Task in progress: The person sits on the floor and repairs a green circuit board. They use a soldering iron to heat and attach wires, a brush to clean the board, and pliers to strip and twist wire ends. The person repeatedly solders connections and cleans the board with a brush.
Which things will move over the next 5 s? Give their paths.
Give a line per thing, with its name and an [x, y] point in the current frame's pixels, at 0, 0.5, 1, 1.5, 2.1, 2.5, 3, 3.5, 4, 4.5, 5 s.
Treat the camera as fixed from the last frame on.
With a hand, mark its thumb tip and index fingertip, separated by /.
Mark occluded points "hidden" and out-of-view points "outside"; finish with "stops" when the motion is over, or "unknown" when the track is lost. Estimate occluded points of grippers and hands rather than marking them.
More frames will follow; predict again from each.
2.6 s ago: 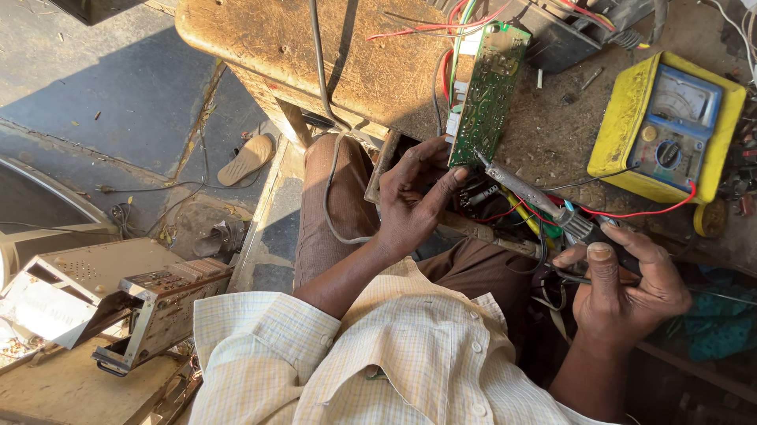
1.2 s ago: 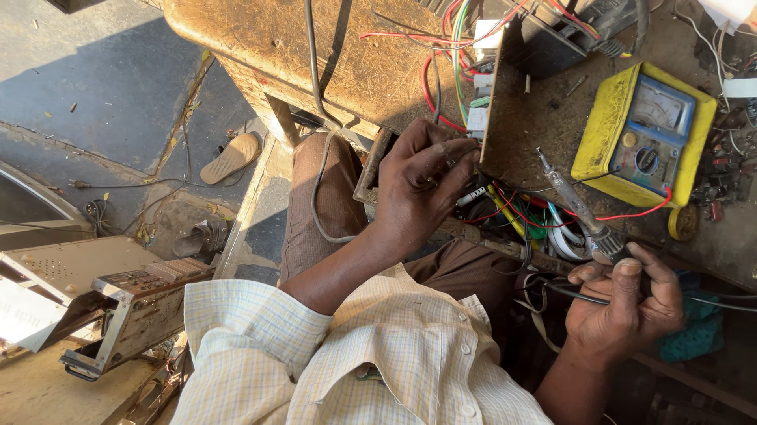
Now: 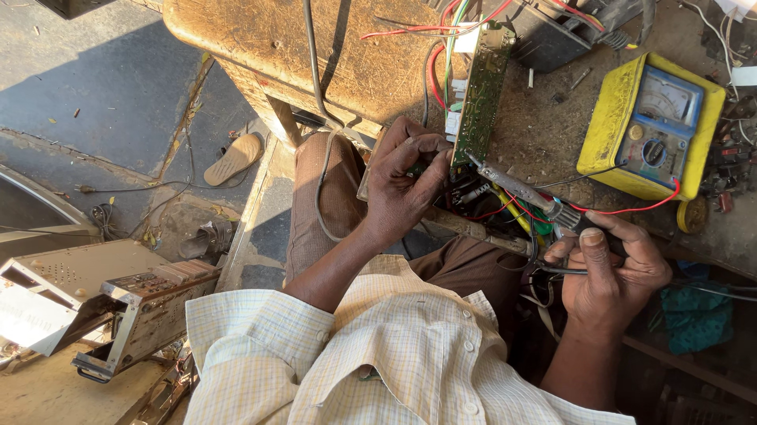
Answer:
soldering iron: [556, 210] [553, 208] [559, 207] [561, 197] [564, 190] [570, 180] [564, 193] stops
right hand: [591, 231]/[587, 227] [583, 233]/[589, 225] [576, 224]/[598, 217] [586, 212]/[604, 204] [588, 208]/[610, 188] [604, 197]/[616, 175] [590, 212]/[609, 194] [587, 214]/[606, 200] [589, 213]/[605, 196] [590, 217]/[602, 201] [589, 215]/[599, 204]

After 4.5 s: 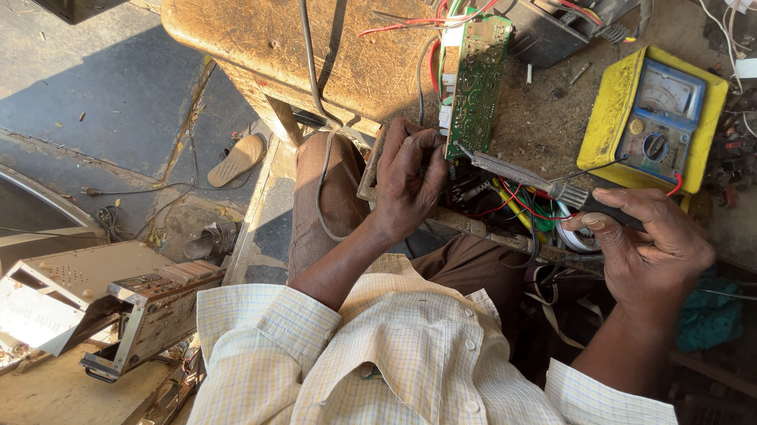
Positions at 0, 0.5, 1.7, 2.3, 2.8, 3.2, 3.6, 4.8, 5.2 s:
soldering iron: [559, 192] [561, 193] [557, 200] [670, 215] [632, 206] [617, 206] [585, 210] [561, 205] [556, 204]
left hand: [445, 146]/[442, 137] [448, 150]/[445, 140] [445, 150]/[442, 136] [416, 162]/[413, 158] [495, 223]/[486, 211] [466, 172]/[444, 142] [461, 165]/[452, 146] [458, 171]/[452, 147] [456, 171]/[451, 146]
right hand: [591, 213]/[603, 197] [590, 211]/[600, 200] [585, 218]/[595, 211] [677, 247]/[697, 237] [649, 243]/[662, 233] [637, 240]/[645, 233] [614, 239]/[624, 231] [596, 226]/[596, 219] [589, 221]/[586, 213]

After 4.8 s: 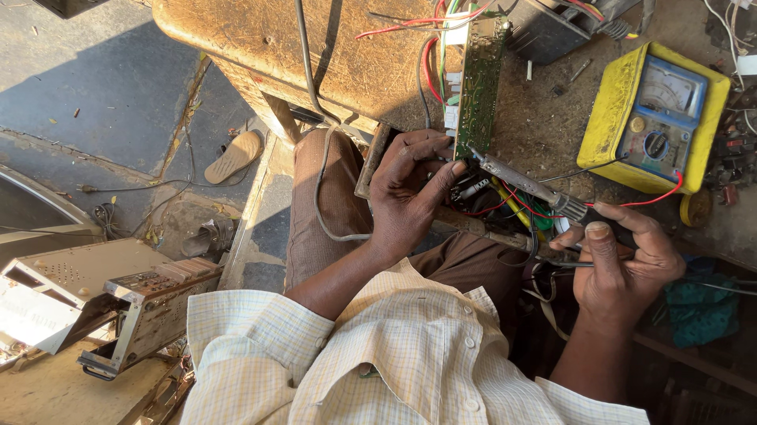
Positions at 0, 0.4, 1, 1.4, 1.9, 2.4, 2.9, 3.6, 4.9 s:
soldering iron: [561, 203] [556, 202] [547, 197] [548, 196] [569, 202] [673, 240] [665, 250] [646, 251] [544, 217]
left hand: [457, 168]/[451, 144] [455, 168]/[450, 143] [457, 168]/[456, 144] [459, 167]/[457, 148] [458, 165]/[450, 152] [467, 153]/[468, 125] [461, 160]/[465, 134] [462, 115]/[456, 103] [439, 163]/[431, 138]
right hand: [596, 224]/[596, 217] [589, 219]/[585, 211] [581, 211]/[574, 204] [582, 211]/[575, 202] [607, 222]/[600, 214] [704, 276]/[687, 272] [691, 284]/[678, 282] [673, 280]/[661, 274] [576, 236]/[590, 230]

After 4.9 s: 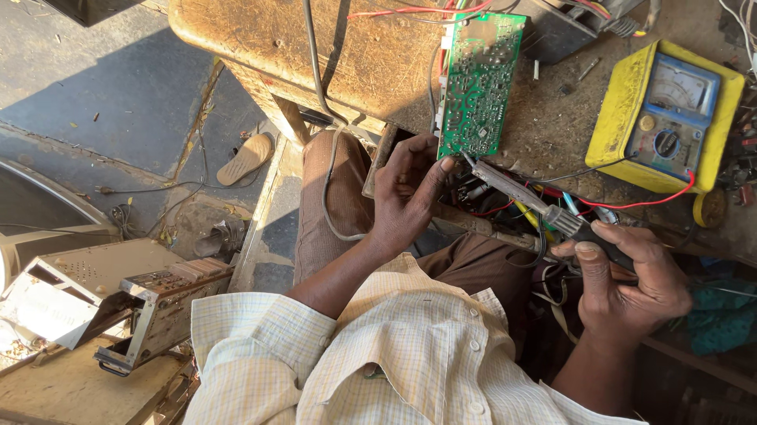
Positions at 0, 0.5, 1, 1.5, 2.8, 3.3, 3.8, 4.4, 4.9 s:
green circuit board: [479, 85] [483, 86] [483, 86] [484, 86] [490, 84] [513, 69] [514, 68] [515, 75] [505, 102]
soldering iron: [554, 216] [541, 209] [543, 210] [544, 210] [660, 236] [691, 255] [737, 264] outside outside
left hand: [446, 162]/[439, 138] [447, 168]/[443, 137] [447, 171]/[443, 142] [449, 171]/[446, 140] [490, 171]/[450, 131] [521, 165]/[526, 119] [512, 165]/[537, 120] [500, 176]/[516, 131] [464, 165]/[493, 141]
right hand: [586, 235]/[600, 230] [571, 227]/[584, 222] [572, 228]/[586, 219] [574, 225]/[587, 218] [696, 268]/[683, 260] [716, 293]/[710, 287] outside/[756, 295] outside outside

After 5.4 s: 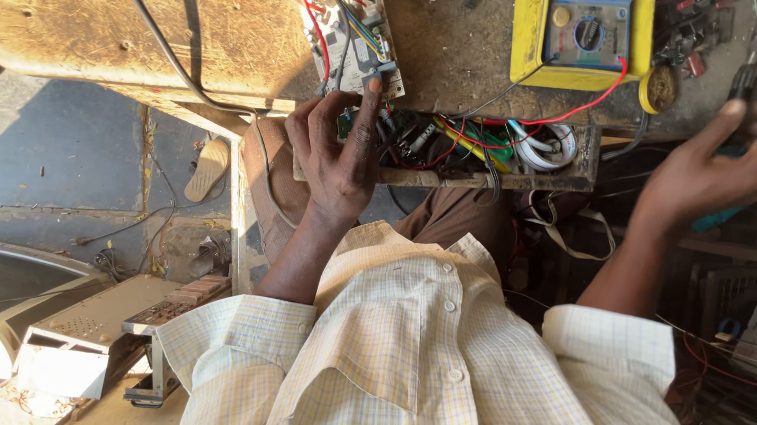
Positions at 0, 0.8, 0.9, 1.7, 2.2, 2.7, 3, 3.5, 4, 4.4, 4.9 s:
green circuit board: [352, 38] [340, 23] [334, 20] [335, 24] [326, 35] stops
paintbrush with yellow and red handle: hidden hidden hidden hidden hidden [367, 184] [314, 180] [455, 171] [408, 155] [410, 112] [403, 124]
left hand: [363, 125]/[375, 81] [368, 114]/[352, 71] [370, 117]/[353, 72] [373, 117]/[325, 63] [358, 118]/[305, 75] [382, 203]/[340, 128] [318, 194]/[300, 176] [384, 151]/[404, 129] [382, 133]/[379, 101] [382, 141]/[378, 100] [378, 141]/[377, 100]

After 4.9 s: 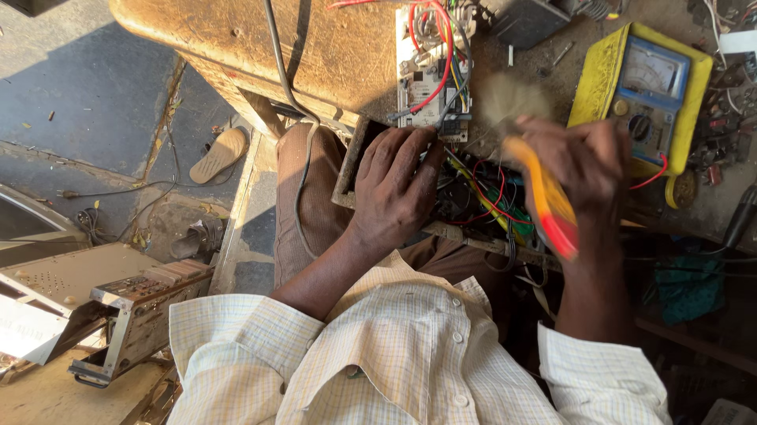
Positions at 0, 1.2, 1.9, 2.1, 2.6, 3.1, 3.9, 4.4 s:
paintbrush with yellow and red handle: [536, 175] [590, 281] [419, 190] stops
red and black wire pair: [373, 2] [373, 2] [373, 2] [373, 2] outside [541, 100] [506, 140] [543, 160]
left hand: [428, 174]/[441, 139] [429, 167]/[439, 143] [393, 44]/[359, 1] [439, 21]/outside outside [480, 134]/[497, 131] [451, 155]/[471, 140] [465, 208]/[503, 186]
right hand: [505, 161]/[529, 152] [519, 203]/[549, 211] [424, 191]/[439, 149] [420, 192]/[445, 144] [423, 191]/[446, 158] [449, 194]/[470, 165] [441, 208]/[443, 195] [497, 212]/[512, 204]

